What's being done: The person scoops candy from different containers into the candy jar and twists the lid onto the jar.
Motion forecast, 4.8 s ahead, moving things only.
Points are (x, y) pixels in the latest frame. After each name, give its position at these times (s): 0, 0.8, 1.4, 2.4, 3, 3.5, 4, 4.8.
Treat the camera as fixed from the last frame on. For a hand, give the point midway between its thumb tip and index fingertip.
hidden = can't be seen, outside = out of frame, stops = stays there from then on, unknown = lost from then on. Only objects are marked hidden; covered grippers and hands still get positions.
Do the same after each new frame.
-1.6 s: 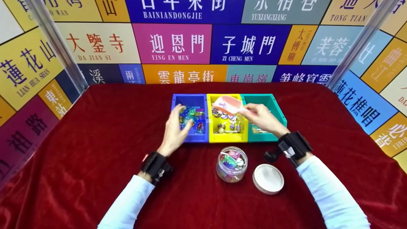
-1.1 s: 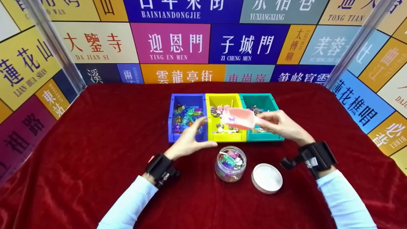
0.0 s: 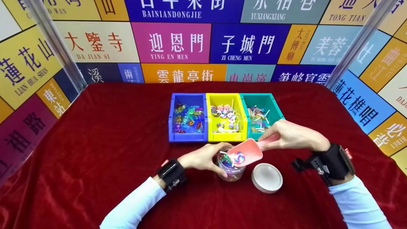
pink plastic scoop: (249, 152) (251, 141) (242, 114) (230, 126) stops
white round jar lid: (267, 178) (267, 178) (267, 178) (267, 178) (267, 178) (266, 178) (262, 169) (232, 156)
right hand: (263, 145) (266, 137) (257, 117) (239, 133) (249, 130) (263, 166) (264, 165) (231, 155)

